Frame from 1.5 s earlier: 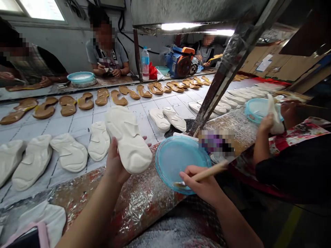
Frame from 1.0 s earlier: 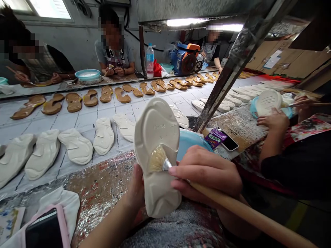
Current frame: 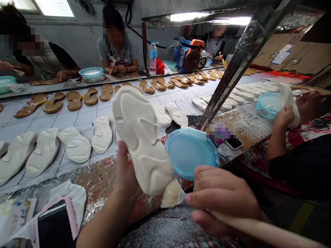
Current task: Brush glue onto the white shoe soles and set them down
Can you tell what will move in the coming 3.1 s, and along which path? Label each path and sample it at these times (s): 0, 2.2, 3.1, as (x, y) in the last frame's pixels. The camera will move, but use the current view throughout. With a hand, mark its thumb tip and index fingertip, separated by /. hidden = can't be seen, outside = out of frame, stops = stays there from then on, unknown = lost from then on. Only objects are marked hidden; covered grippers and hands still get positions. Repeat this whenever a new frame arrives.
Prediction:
wooden-handled glue brush: (235, 222) (221, 151) (241, 187)
white shoe sole: (142, 141) (145, 153) (156, 117)
left hand: (124, 137)/(155, 136) (128, 127)/(154, 125) (158, 124)/(157, 115)
right hand: (189, 209)/(183, 203) (203, 148)/(209, 159) (212, 176)/(210, 171)

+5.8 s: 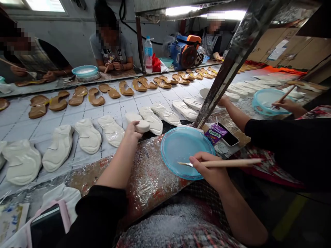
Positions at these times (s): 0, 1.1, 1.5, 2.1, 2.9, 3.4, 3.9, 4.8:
wooden-handled glue brush: (220, 163) (252, 202) (252, 210) (261, 171) (270, 168) (255, 180) (211, 144) (233, 194)
white shoe sole: hidden (166, 141) (163, 138) (172, 129) (177, 145) (185, 140) (125, 145) hidden
right hand: (189, 158)/(192, 166) (188, 186)/(186, 182) (209, 196)/(202, 194) (207, 176)/(199, 172) (215, 149)/(216, 138) (201, 163)/(201, 158) (194, 146)/(201, 155) (204, 187)/(197, 173)

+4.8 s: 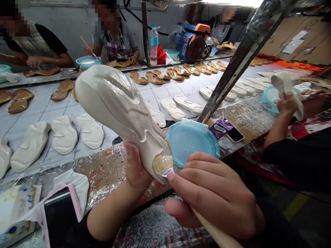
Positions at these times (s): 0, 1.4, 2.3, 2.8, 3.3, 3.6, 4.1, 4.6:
wooden-handled glue brush: (199, 216) (227, 209) (239, 188) (241, 166) (224, 158) (199, 148) (239, 193) (233, 204)
white shoe sole: hidden (141, 140) (110, 126) (104, 124) stops
white shoe sole: (172, 109) (172, 109) (172, 109) (172, 109) (166, 111) (169, 101) (158, 140) (151, 137)
right hand: (168, 205)/(168, 185) (182, 181)/(180, 181) (186, 177)/(184, 177) (199, 153)/(196, 158) (193, 151)/(196, 158) (184, 151)/(193, 159) (182, 175)/(181, 171) (176, 179)/(177, 179)

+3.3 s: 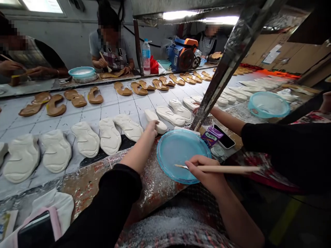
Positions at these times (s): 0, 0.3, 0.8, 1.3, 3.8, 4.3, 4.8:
wooden-handled glue brush: (217, 169) (192, 157) (227, 220) (223, 234) (193, 155) (218, 237) outside
white shoe sole: (155, 121) (144, 117) (141, 155) (134, 153) (45, 181) (121, 165) hidden
left hand: (159, 114)/(159, 116) (129, 116)/(149, 114) (123, 158)/(155, 155) (111, 155)/(154, 152) (105, 162)/(104, 143) (93, 144)/(138, 132) unknown
right hand: (185, 162)/(189, 169) (177, 162)/(186, 170) (166, 198)/(166, 192) (160, 202)/(162, 202) (178, 157)/(186, 167) (170, 208)/(167, 198) (139, 245)/(146, 220)

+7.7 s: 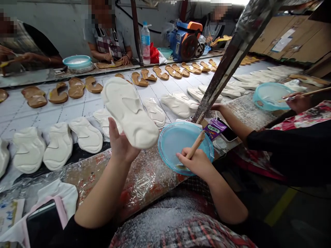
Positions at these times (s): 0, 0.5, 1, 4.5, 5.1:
wooden-handled glue brush: (191, 152) (238, 199) (235, 215) (193, 224) (228, 206)
white shoe sole: hidden (157, 141) (142, 136) hidden hidden
left hand: (115, 115)/(139, 111) (136, 151)/(172, 151) (115, 146)/(160, 143) unknown
right hand: (178, 154)/(188, 162) (170, 176)/(171, 172) (177, 196)/(179, 196) (160, 205)/(164, 195) (175, 182)/(175, 180)

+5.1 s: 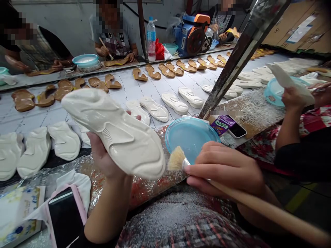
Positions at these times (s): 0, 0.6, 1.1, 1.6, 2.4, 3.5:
wooden-handled glue brush: (243, 198) (244, 206) (225, 219) (247, 168) (238, 155) (243, 198)
white shoe sole: hidden hidden (136, 142) (105, 122) (99, 124) (99, 124)
white shoe sole: (175, 103) (175, 103) (175, 103) (175, 103) (172, 98) (155, 138)
left hand: (84, 129)/(116, 108) (99, 123)/(133, 110) (110, 132)/(132, 121) (102, 119)/(103, 120) (169, 104)/(166, 105) (132, 144)/(169, 143)
right hand: (185, 175)/(185, 172) (193, 201)/(186, 192) (172, 193)/(175, 194) (196, 157)/(195, 163) (205, 146)/(202, 154) (181, 178)/(178, 170)

